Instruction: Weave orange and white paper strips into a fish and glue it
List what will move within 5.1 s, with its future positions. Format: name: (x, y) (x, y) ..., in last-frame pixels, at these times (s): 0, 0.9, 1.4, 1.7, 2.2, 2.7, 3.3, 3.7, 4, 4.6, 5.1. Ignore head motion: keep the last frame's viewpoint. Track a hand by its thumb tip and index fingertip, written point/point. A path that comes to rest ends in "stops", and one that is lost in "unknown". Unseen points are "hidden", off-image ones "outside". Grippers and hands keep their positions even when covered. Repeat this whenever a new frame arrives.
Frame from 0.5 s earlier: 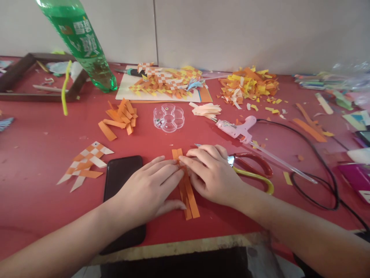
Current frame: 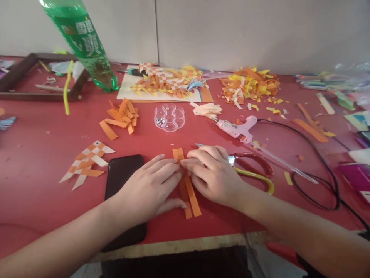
pink hot glue gun: (238, 130) (243, 120) (230, 159) (220, 161) (216, 160) (215, 161) (214, 159) (232, 148) (241, 127) stops
left hand: (186, 205)/(181, 175) (170, 180)/(179, 177) (176, 182)/(186, 176) (175, 181)/(186, 175) (176, 180)/(181, 178) (176, 183)/(182, 180) (176, 186)/(184, 179) (179, 188)/(184, 178) (181, 190)/(184, 178) (184, 193)/(186, 177) (183, 196)/(182, 178)
right hand: (193, 170)/(184, 165) (248, 126)/(239, 121) (233, 159)/(236, 167) (227, 160)/(238, 162) (224, 157)/(233, 163) (223, 159)/(230, 166) (224, 158)/(231, 162) (235, 148)/(235, 152) (248, 128)/(237, 121) (258, 115)/(240, 117) (203, 181)/(192, 179)

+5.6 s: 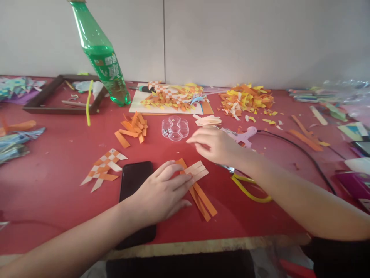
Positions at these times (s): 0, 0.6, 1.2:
right hand: (197, 143)/(187, 144) (140, 142)/(144, 139) (171, 136)/(176, 141)

